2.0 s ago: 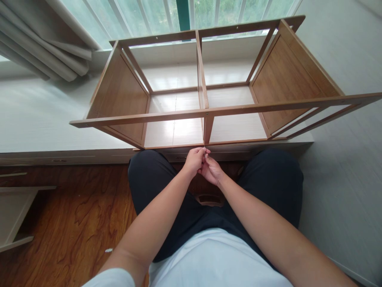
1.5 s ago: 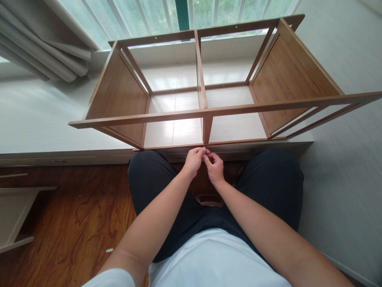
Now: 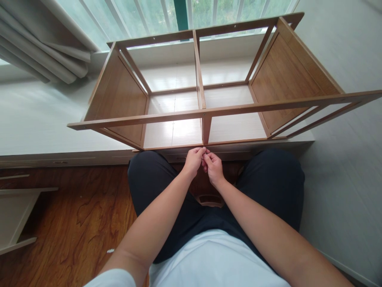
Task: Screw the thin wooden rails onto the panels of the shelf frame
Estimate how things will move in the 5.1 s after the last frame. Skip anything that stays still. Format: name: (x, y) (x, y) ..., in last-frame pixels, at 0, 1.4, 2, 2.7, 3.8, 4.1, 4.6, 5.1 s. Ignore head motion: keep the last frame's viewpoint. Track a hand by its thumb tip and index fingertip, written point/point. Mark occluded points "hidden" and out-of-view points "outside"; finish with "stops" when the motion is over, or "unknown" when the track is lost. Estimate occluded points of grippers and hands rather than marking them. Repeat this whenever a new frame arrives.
wooden shelf frame: (202, 96) (202, 96) (202, 96) (201, 98) (183, 96) (180, 98) (163, 93) (149, 93)
small metal hex key: (205, 155) (205, 155) (205, 155) (206, 153) (214, 155) (220, 152) (268, 141) (274, 143)
left hand: (206, 148)/(209, 153) (207, 147)/(209, 151) (208, 146)/(210, 151) (204, 147)/(205, 152) (179, 143)/(180, 140) (179, 141)/(181, 141) (165, 136)/(165, 137) (153, 138)/(149, 136)
right hand: (204, 154)/(205, 162) (203, 156)/(203, 162) (204, 155)/(203, 162) (206, 156)/(203, 163) (214, 158)/(211, 166) (223, 156)/(218, 163) (270, 145)/(258, 150) (271, 145)/(266, 148)

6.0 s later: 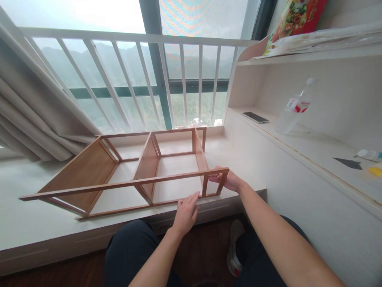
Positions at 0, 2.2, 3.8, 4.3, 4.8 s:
wooden shelf frame: (146, 169) (163, 151) stops
small white and blue tube: (368, 155) (368, 155) outside hidden hidden
left hand: (196, 206)/(200, 193) (196, 194)/(196, 191) stops
right hand: (214, 175)/(217, 175) outside outside (365, 153)/(357, 149) (358, 154)/(363, 155)

